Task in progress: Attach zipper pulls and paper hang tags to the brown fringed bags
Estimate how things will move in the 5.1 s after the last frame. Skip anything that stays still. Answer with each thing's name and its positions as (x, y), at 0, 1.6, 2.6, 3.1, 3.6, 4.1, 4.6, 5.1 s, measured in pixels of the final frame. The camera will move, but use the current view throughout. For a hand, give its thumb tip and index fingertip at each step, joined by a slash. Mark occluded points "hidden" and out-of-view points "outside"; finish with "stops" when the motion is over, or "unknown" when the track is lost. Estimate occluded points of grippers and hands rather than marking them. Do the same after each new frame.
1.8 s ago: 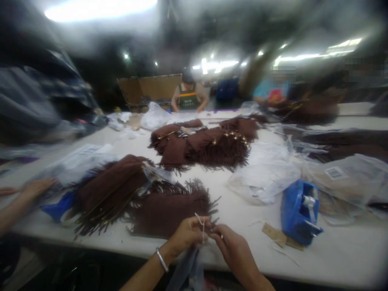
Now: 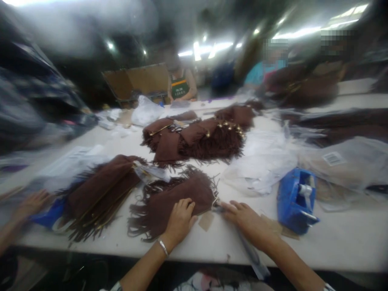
brown paper hang tag: (206, 220) hidden hidden hidden (209, 211) (225, 194) stops
long plastic-wrapped strap: (252, 254) (254, 224) stops
left hand: (195, 217)/(196, 205) (189, 218)/(191, 216) unknown
right hand: (236, 218)/(225, 218) (204, 232)/(198, 227) unknown

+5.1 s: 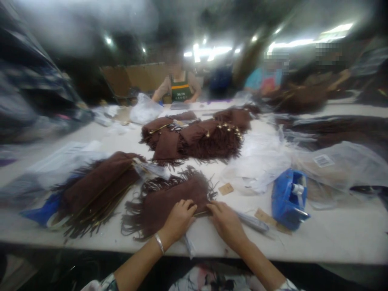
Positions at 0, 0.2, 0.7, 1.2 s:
left hand: (195, 218)/(199, 209) (192, 210)/(192, 213) (192, 217)/(195, 214) (193, 228)/(196, 212)
right hand: (215, 216)/(208, 207) (207, 210)/(206, 209) (205, 208)/(202, 203) (205, 201)/(203, 201)

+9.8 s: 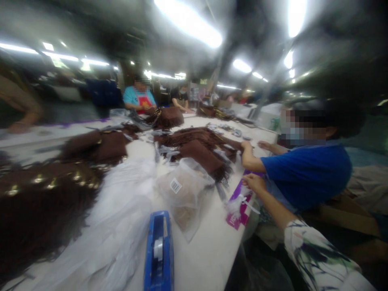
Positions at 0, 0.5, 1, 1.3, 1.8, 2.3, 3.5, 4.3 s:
right hand: (244, 176)/(246, 177) (238, 187)/(239, 191) unknown

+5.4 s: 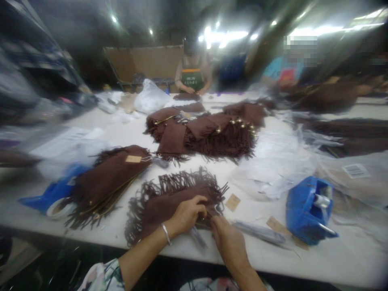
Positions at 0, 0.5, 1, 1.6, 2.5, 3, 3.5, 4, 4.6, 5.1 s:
left hand: (198, 213)/(206, 217) (203, 220)/(207, 219) (197, 216)/(205, 217) (200, 218)/(206, 216) (194, 216)/(203, 213) (197, 214)/(203, 215) stops
right hand: (217, 223)/(213, 225) (217, 225)/(213, 225) (216, 223)/(209, 218) (214, 223)/(206, 215) (210, 220)/(203, 215) (210, 217)/(202, 216) (210, 216)/(204, 218) (210, 217)/(203, 216) (210, 217)/(202, 213) (213, 218)/(204, 216)

